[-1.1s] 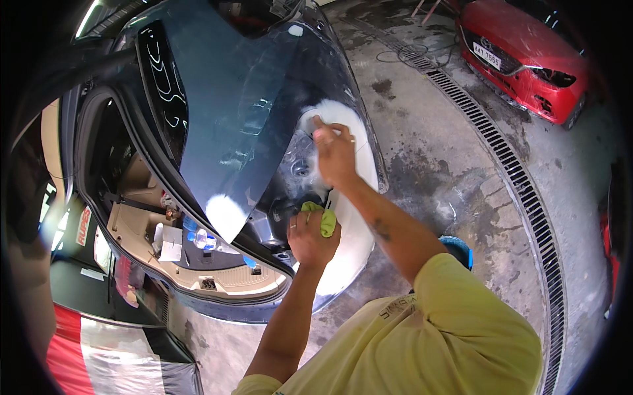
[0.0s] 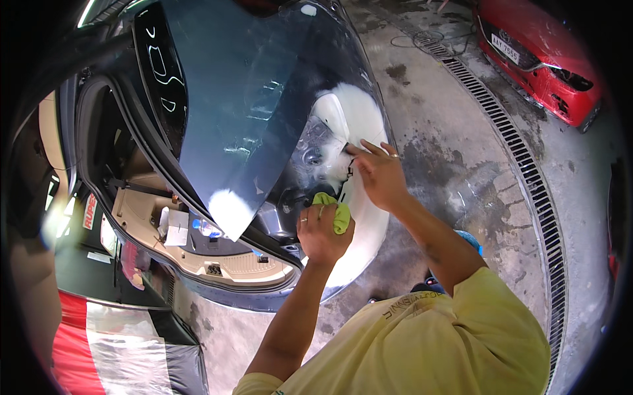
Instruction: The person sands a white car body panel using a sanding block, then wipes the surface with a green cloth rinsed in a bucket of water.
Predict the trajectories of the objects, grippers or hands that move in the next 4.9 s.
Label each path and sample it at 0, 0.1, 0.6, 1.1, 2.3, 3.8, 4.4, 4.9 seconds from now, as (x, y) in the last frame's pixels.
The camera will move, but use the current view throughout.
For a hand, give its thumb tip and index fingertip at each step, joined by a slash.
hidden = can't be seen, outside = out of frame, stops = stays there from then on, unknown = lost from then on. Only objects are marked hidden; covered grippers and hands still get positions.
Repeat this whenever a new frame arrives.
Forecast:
green cloth: (334, 211) (335, 210) (305, 68) (261, 75) (268, 77) (282, 73) (280, 76) (275, 77)
dark sanding block: (353, 151) (376, 146) (429, 173) (334, 124) (353, 140) (350, 147) (354, 131) (310, 127)
left hand: (345, 215)/(336, 205) (345, 215)/(337, 205) (314, 80)/(326, 65) (277, 64)/(265, 56) (289, 59)/(270, 54) (296, 54)/(280, 47) (295, 58)/(279, 53) (291, 61)/(277, 53)
right hand: (354, 161)/(354, 141) (378, 151)/(376, 141) (422, 169)/(418, 170) (335, 133)/(336, 102) (352, 134)/(342, 124) (337, 152)/(340, 120) (337, 122)/(343, 100) (309, 113)/(315, 90)

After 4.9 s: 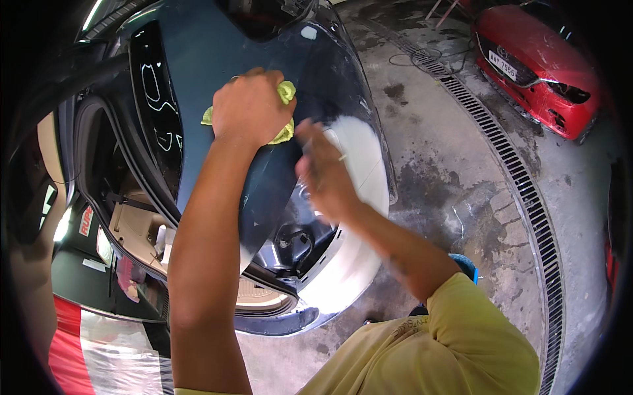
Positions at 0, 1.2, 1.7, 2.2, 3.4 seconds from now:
green cloth: (275, 111) (270, 111) (274, 104) (273, 96) (345, 332)
dark sanding block: (310, 163) (308, 176) (367, 134) (386, 135) (532, 272)
left hand: (292, 94)/(277, 84) (286, 92)/(269, 85) (287, 85)/(270, 77) (291, 84)/(266, 74) (357, 344)/(357, 333)
right hand: (308, 149)/(315, 123) (307, 165)/(313, 132) (357, 136)/(361, 127) (386, 133)/(380, 145) (535, 273)/(542, 267)

